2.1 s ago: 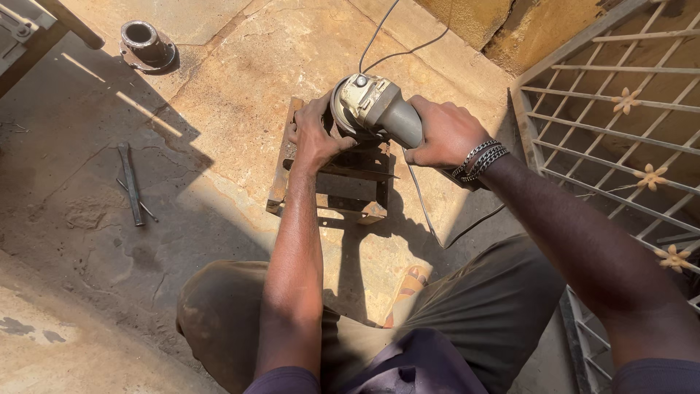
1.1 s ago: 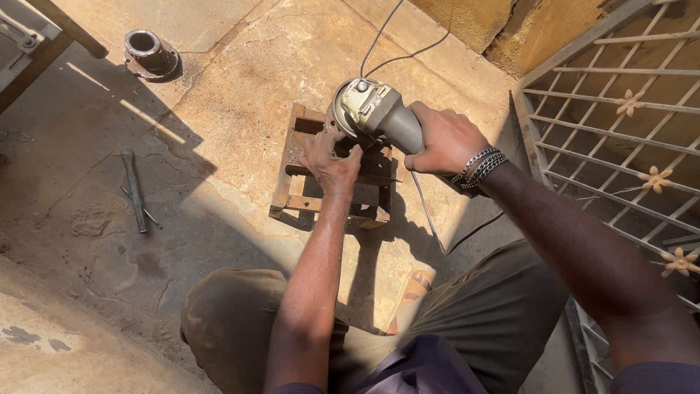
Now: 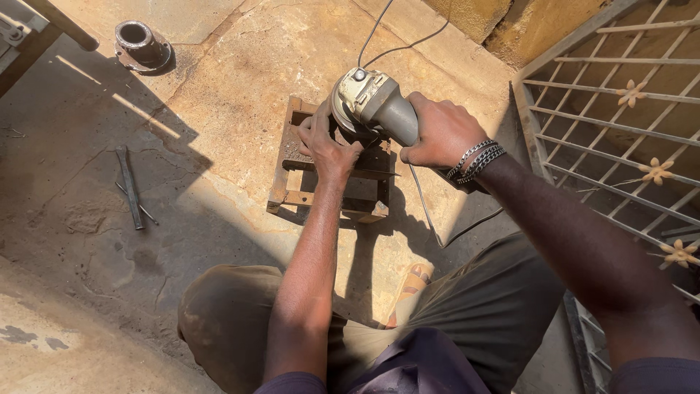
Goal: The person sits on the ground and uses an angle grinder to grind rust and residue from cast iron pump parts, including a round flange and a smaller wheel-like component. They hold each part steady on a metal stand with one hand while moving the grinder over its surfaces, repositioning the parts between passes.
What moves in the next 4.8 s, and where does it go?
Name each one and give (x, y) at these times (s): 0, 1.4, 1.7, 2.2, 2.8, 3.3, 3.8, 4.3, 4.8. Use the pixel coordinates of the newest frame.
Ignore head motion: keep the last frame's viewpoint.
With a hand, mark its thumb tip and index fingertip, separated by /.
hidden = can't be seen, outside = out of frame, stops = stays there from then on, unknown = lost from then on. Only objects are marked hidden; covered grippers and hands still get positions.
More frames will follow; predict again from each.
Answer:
corded angle grinder: (389, 112) (417, 113) (411, 120) (406, 119) (405, 121) (405, 121) (403, 127) stops
left hand: (366, 139)/(332, 100) (367, 148)/(333, 99) (362, 151)/(337, 101) (379, 139)/(325, 99) (355, 151)/(328, 96) (355, 143)/(324, 88) (369, 153)/(313, 102) (366, 153)/(325, 107) (353, 149)/(325, 101)
right hand: (404, 156)/(411, 105) (439, 156)/(432, 95) (436, 160)/(423, 108) (429, 159)/(418, 107) (429, 163)/(418, 113) (426, 163)/(421, 109) (421, 168)/(417, 115) stops

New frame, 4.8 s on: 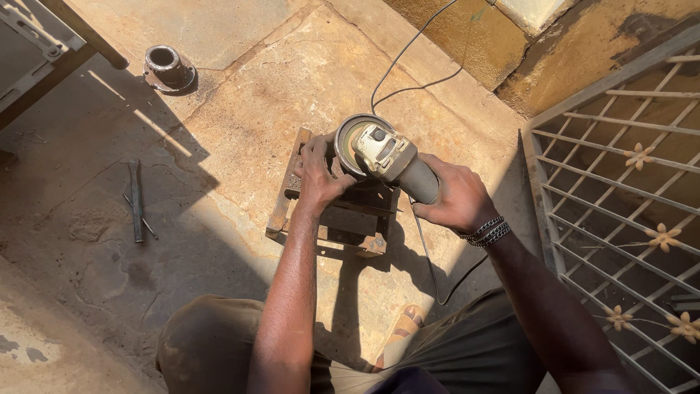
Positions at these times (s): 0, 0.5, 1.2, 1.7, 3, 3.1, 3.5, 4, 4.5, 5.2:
left hand: (357, 182)/(334, 134) (375, 188)/(337, 138) (368, 190)/(325, 131) (369, 186)/(331, 134) (371, 171)/(328, 137) (374, 178)/(329, 138) (364, 175)/(327, 132) (352, 182)/(336, 129) (362, 176)/(334, 133) (374, 169)/(328, 139)

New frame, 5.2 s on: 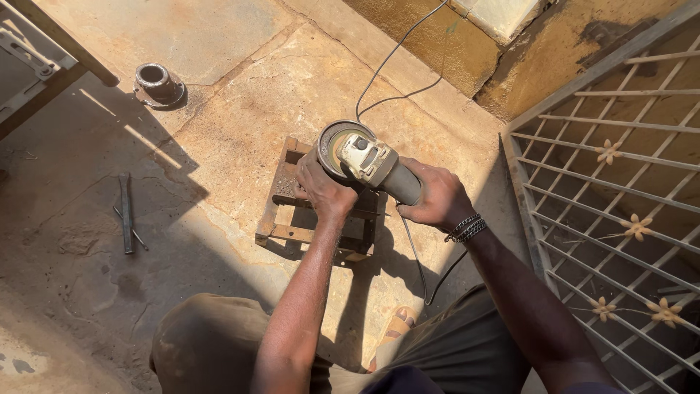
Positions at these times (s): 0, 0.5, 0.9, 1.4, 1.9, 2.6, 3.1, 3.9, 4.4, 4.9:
corded angle grinder: (385, 171) (384, 170) (382, 170) (385, 170) (409, 156) (386, 166) (439, 164) (444, 159) (447, 162) (436, 166)
round cast iron wheel-like pump part: (347, 151) (346, 152) (345, 150) (346, 150) (347, 147) (348, 149) (340, 150) (321, 127) (319, 159) (315, 173)
left hand: (361, 174)/(314, 146) (348, 182)/(318, 144) (340, 178)/(323, 144) (329, 172)/(320, 145) (345, 186)/(312, 147) (344, 184)/(320, 141) (330, 187)/(305, 135) (349, 145)/(325, 84) (272, 168)/(311, 117) (270, 171)/(313, 127)
right hand: (400, 209)/(399, 158) (397, 210)/(396, 160) (395, 209)/(398, 157) (400, 209)/(401, 158) (410, 198)/(418, 151) (403, 207)/(402, 157) (425, 191)/(433, 164) (430, 179)/(435, 159) (436, 181)/(439, 166) (427, 184)/(427, 167)

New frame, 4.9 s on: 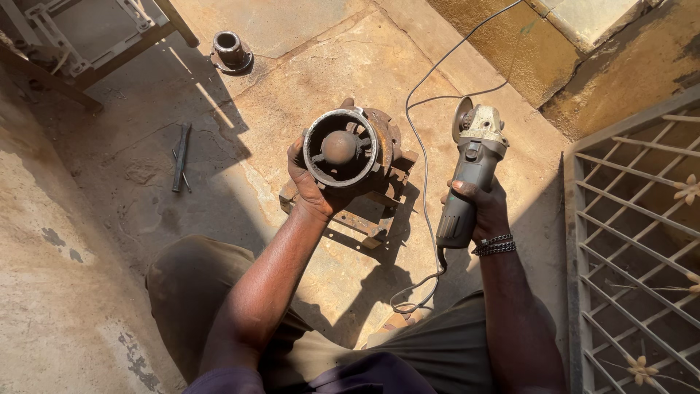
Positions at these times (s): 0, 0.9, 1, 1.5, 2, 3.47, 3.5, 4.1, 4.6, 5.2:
corded angle grinder: (472, 169) (458, 172) (455, 172) (435, 172) (433, 179) (426, 172) (426, 176) (436, 176) (432, 165) (421, 175)
round cast iron wheel-like pump part: (341, 149) (361, 126) (362, 127) (344, 121) (371, 134) (370, 131) (370, 132) (373, 131) (370, 130) (363, 130)
left hand: (297, 137)/(350, 104) (326, 106)/(347, 104) (329, 104)/(344, 106) (351, 146)/(344, 104) (368, 165)/(369, 107) (369, 162)/(365, 115) (370, 162)/(365, 116) (371, 164)/(368, 117) (366, 162)/(366, 114) (357, 162)/(362, 113)
right hand: (457, 185)/(464, 170) (443, 187)/(451, 175) (441, 188)/(449, 173) (423, 190)/(428, 174) (421, 200)/(431, 175) (414, 197)/(443, 152) (415, 203)/(444, 157) (425, 206)/(439, 155) (419, 190)/(439, 142) (409, 204)/(432, 162)

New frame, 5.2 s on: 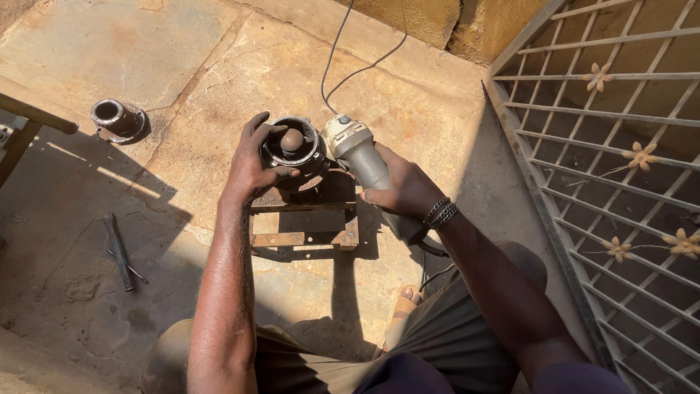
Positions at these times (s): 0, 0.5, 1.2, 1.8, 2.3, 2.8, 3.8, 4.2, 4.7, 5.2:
corded angle grinder: (365, 165) (353, 143) (374, 168) (367, 177) (360, 166) (351, 146) (360, 151) (375, 184) (370, 157) (394, 169)
left hand: (300, 177)/(283, 128) (300, 174)/(286, 122) (292, 180)/(289, 124) (302, 177)/(266, 120) (297, 182)/(269, 121) (290, 181)/(271, 117) (300, 177)/(275, 117) (298, 177)/(277, 118) (308, 173)/(273, 114) (301, 175)/(298, 115)
right hand: (365, 198)/(370, 147) (348, 170)/(356, 121) (371, 198)/(377, 154) (362, 208)/(372, 156) (361, 199)/(370, 147) (351, 178)/(355, 120) (352, 175)/(366, 123) (371, 216)/(374, 166) (366, 182)/(371, 141) (387, 193)/(398, 156)

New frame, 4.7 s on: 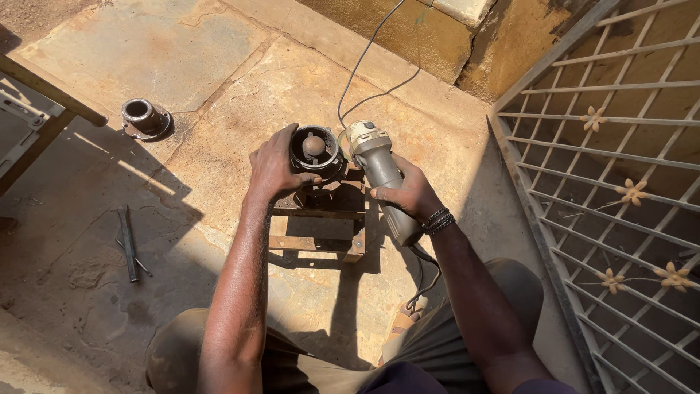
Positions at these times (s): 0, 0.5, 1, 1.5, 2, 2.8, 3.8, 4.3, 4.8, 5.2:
corded angle grinder: (381, 173) (402, 187) (380, 192) (365, 165) (377, 175) (370, 161) (393, 192) (391, 187) (376, 192) (371, 192)
round cast iron wheel-like pump part: (314, 149) (314, 154) (308, 155) (308, 156) (314, 154) (315, 155) (307, 153) (293, 162) (290, 160) (298, 158)
left hand: (320, 184)/(292, 125) (312, 185)/(316, 129) (316, 184)/(281, 106) (311, 185)/(286, 125) (316, 186)/(296, 131) (315, 187)/(295, 130) (323, 181)/(273, 128) (293, 195)/(280, 131) (288, 188)/(265, 138) (297, 189)/(278, 140)
right hand: (375, 195)/(382, 158) (394, 208)/(406, 175) (374, 220)/(385, 178) (356, 188)/(369, 145) (374, 202)/(378, 160) (364, 183)/(374, 140) (391, 213)/(389, 177) (387, 210)/(387, 176) (372, 219)/(376, 177) (367, 220)/(380, 172)

